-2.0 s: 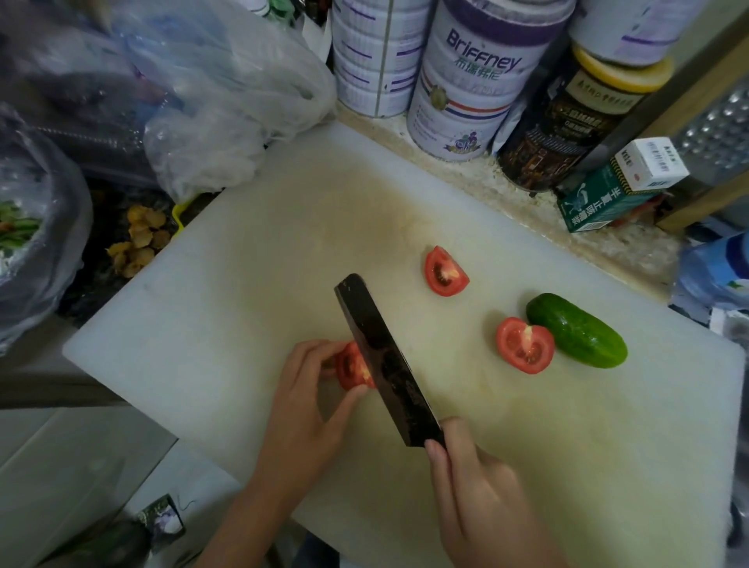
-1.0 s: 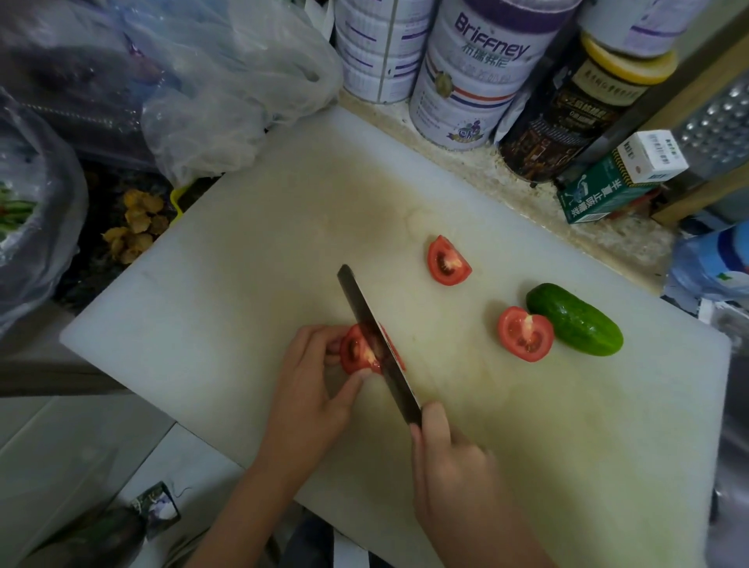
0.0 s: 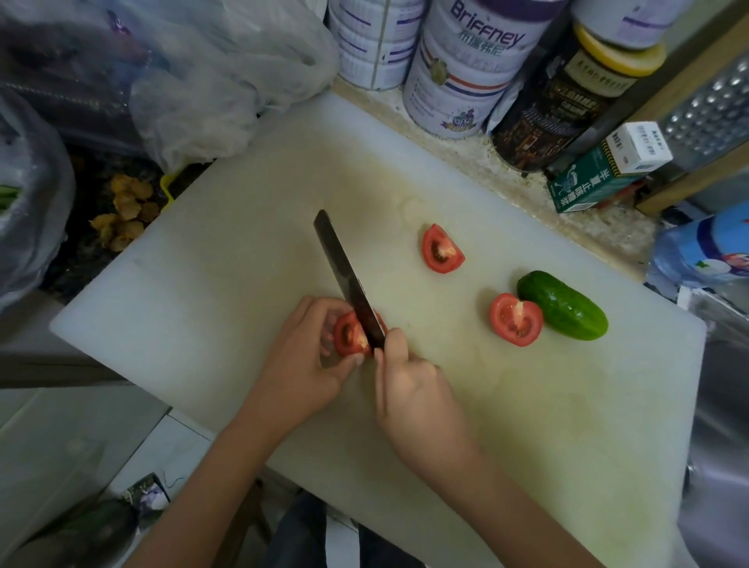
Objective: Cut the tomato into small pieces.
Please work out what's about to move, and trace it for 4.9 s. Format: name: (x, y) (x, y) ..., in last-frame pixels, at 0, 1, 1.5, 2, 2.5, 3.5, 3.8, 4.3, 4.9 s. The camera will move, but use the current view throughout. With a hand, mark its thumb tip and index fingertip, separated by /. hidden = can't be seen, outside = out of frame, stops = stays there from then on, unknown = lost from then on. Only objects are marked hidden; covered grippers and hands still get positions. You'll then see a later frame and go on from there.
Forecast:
black kitchen knife: (356, 293) (384, 332) (382, 332) (386, 337) (373, 329) (361, 319) (346, 288) (360, 306) (378, 321)
left hand: (360, 359)/(357, 318) (352, 369)/(343, 332) (355, 363)/(345, 322) (359, 361)/(351, 322) (359, 360)/(350, 321) (357, 355)/(347, 309) (353, 357)/(345, 315) (353, 363)/(348, 323) (351, 358)/(348, 314)
right hand: (372, 352)/(379, 355) (404, 394)/(412, 407) (407, 398)/(414, 413) (411, 406)/(417, 424) (399, 394)/(407, 402) (381, 387)/(391, 391) (368, 361)/(380, 360) (378, 359)/(381, 364) (401, 392)/(408, 411)

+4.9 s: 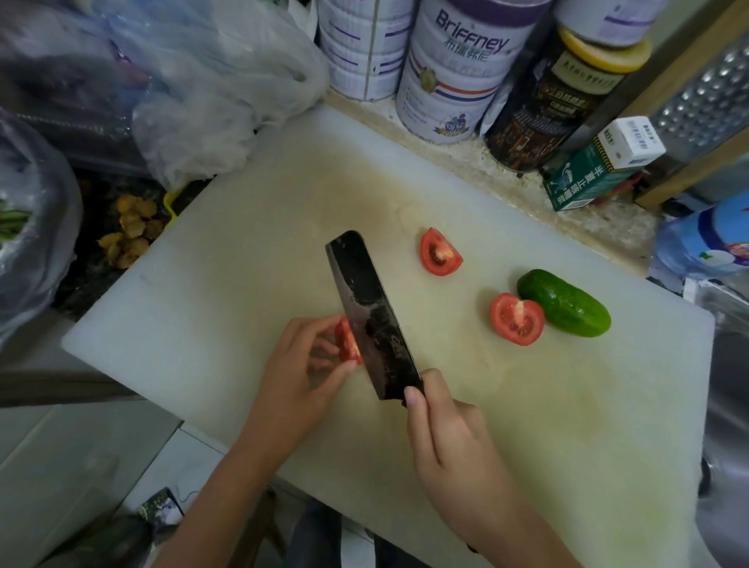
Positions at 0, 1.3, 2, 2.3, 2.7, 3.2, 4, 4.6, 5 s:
black kitchen knife: (377, 326) (350, 319) (345, 320) (342, 294) (357, 342) (353, 324) (355, 332) (380, 308) (433, 324)
red tomato wedge: (349, 341) (347, 342) (348, 344) (348, 342) (343, 338) (338, 342) (332, 344) (354, 341) (365, 339)
left hand: (353, 364)/(348, 320) (350, 358)/(344, 316) (345, 364)/(344, 330) (344, 360)/(344, 330) (334, 348)/(342, 325) (339, 352)/(342, 337) (327, 356)/(327, 340) (345, 360)/(342, 350) (369, 358)/(355, 338)
right hand: (402, 395)/(409, 414) (368, 383)/(377, 389) (366, 389)/(375, 386) (359, 354)/(368, 351) (378, 409)/(387, 416) (367, 384)/(374, 390) (368, 389)/(374, 373) (399, 370)/(407, 394) (460, 388)/(463, 403)

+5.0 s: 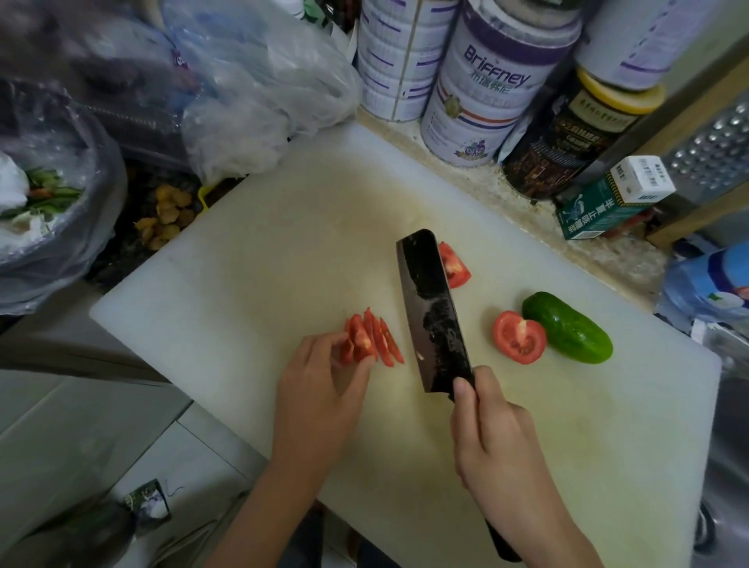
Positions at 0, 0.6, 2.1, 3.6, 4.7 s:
black kitchen knife: (435, 326) (392, 324) (372, 313) (364, 332) (372, 339)
red tomato wedge: (369, 338) (359, 341) (357, 342) (352, 343) (346, 346)
left hand: (371, 357)/(359, 337) (364, 365)/(359, 334) (354, 358)/(354, 346) (355, 364)/(352, 347) (345, 363)/(341, 355)
right hand: (454, 388)/(456, 405) (415, 379)/(424, 404) (384, 370)/(390, 381) (373, 392)/(380, 392) (383, 398)/(389, 411)

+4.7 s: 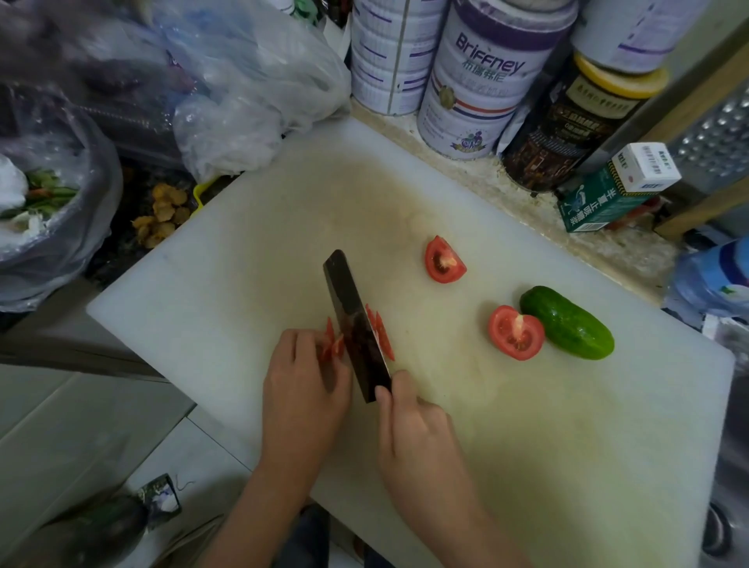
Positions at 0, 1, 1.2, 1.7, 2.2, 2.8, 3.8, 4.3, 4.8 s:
black kitchen knife: (359, 334) (407, 340) (414, 338) (432, 335) (439, 334) (421, 340) (418, 337) (413, 341) (413, 341)
red tomato wedge: (338, 342) (362, 333) (368, 333) (380, 329) (396, 340) (384, 350) (368, 345) (372, 347) (375, 348)
left hand: (337, 359)/(333, 351) (375, 340)/(358, 318) (396, 341)/(359, 306) (383, 350)/(373, 320) (395, 351)/(400, 332) (395, 372)/(390, 324) (364, 358)/(336, 316) (343, 344)/(352, 332) (391, 376)/(371, 305)
right hand: (369, 393)/(377, 406) (423, 401)/(431, 416) (428, 397)/(439, 413) (448, 393)/(456, 404) (460, 402)/(464, 417) (439, 398)/(443, 409) (438, 394)/(442, 413) (428, 405)/(434, 424) (427, 403)/(433, 417)

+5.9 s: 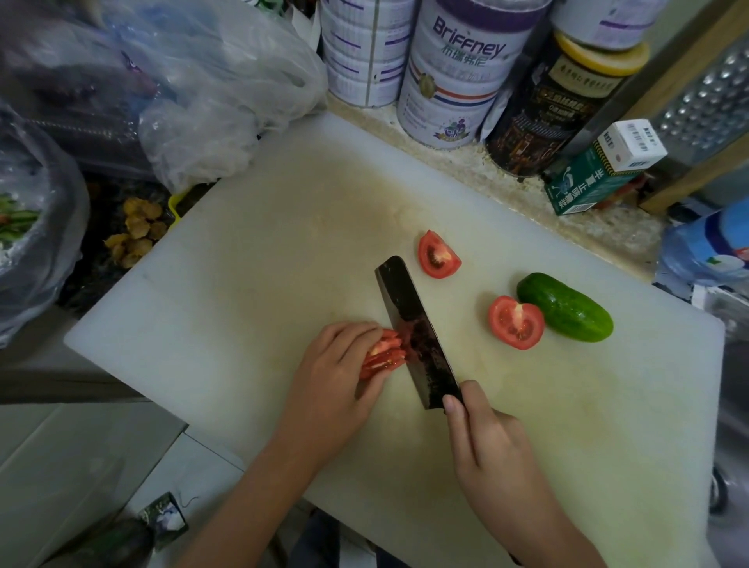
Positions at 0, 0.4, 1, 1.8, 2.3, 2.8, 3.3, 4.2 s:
black kitchen knife: (419, 341) (424, 352) (417, 349) (410, 351) (399, 351) (388, 321) (373, 320) (419, 332)
left hand: (390, 366)/(382, 329) (390, 368)/(380, 332) (388, 369)/(375, 335) (387, 369)/(374, 335) (384, 357)/(384, 344) (383, 361)/(380, 346) (381, 364)/(382, 347) (370, 334)/(358, 322)
right hand: (444, 398)/(451, 415) (452, 423)/(453, 428) (452, 409)/(449, 421) (431, 416)/(442, 426) (425, 422)/(441, 424) (414, 385)/(426, 386) (411, 413)/(420, 387) (459, 391)/(459, 401)

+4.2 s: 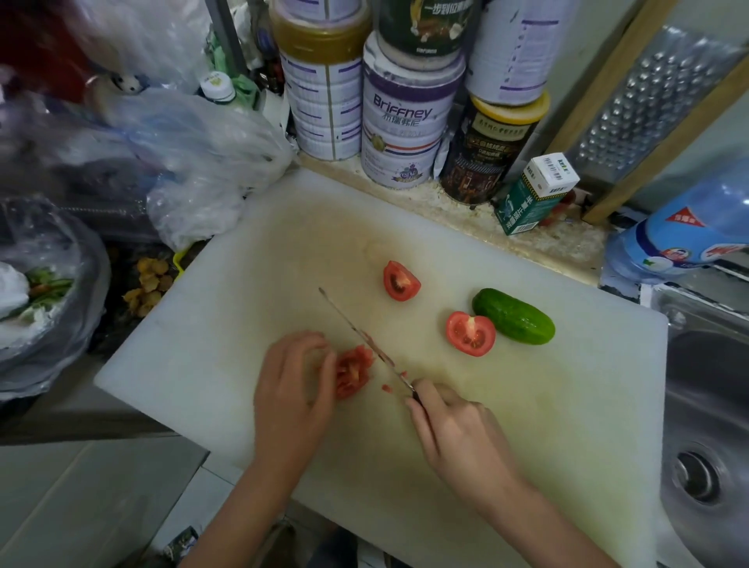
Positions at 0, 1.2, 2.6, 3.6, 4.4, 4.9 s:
black kitchen knife: (377, 349) (398, 361) (393, 334) (367, 350) (361, 359) (357, 365)
left hand: (335, 354)/(328, 345) (368, 347)/(379, 345) (328, 348)/(331, 329) (358, 383)/(341, 352) stops
right hand: (408, 394)/(416, 404) (424, 389)/(436, 389) (418, 380)/(424, 392) (396, 397)/(399, 407) (391, 413)/(390, 417) (384, 420)/(396, 416)

